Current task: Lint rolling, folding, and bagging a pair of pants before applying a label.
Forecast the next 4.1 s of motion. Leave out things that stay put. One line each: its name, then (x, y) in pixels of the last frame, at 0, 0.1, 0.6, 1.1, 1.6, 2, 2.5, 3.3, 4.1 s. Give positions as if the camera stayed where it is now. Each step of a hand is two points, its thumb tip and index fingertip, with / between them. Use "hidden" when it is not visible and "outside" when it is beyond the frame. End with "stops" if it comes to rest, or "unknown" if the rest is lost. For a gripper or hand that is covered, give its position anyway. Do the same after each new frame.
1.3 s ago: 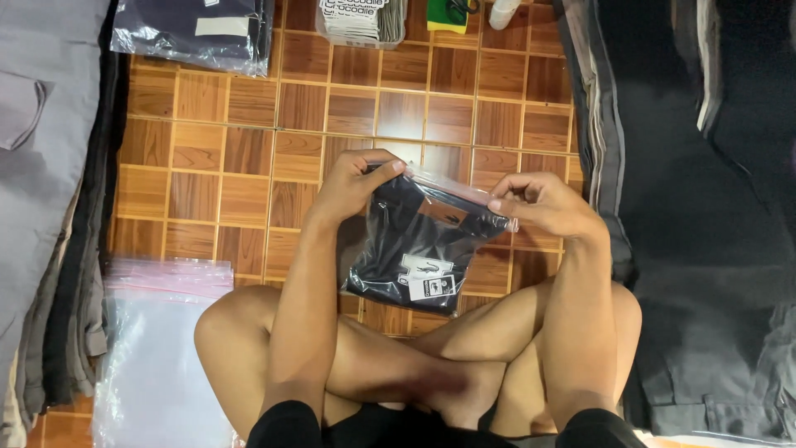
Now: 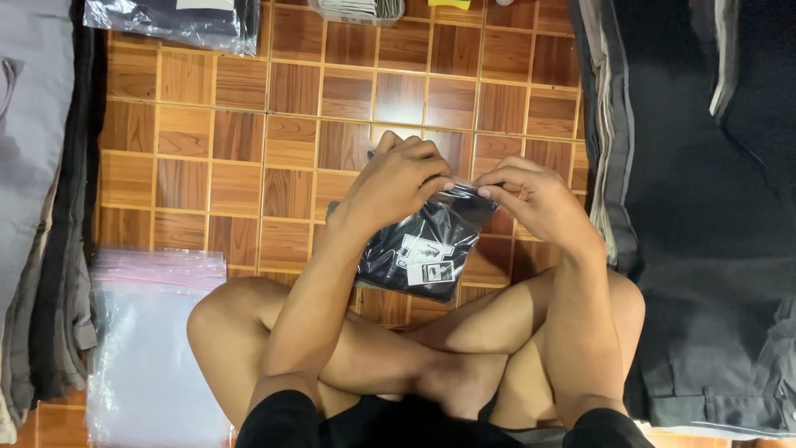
black pants in clear zip bag: (420, 236) (422, 237) (411, 230) (406, 226) (423, 234) (413, 233) (423, 221) (411, 218) (432, 185)
left hand: (447, 184)/(443, 179) (446, 188)/(441, 186) (427, 174)/(428, 175) (421, 166)/(416, 162) (449, 171)/(449, 172) (417, 169)/(400, 144) (402, 131)/(401, 132) (412, 129)/(404, 131) (357, 178)/(340, 192)
right hand: (485, 194)/(481, 188) (487, 196)/(484, 188) (473, 178)/(478, 162) (476, 159)/(475, 158) (457, 175)/(459, 169) (457, 172)/(459, 172) (482, 163)/(484, 163) (464, 177)/(465, 177) (488, 155)/(493, 147)

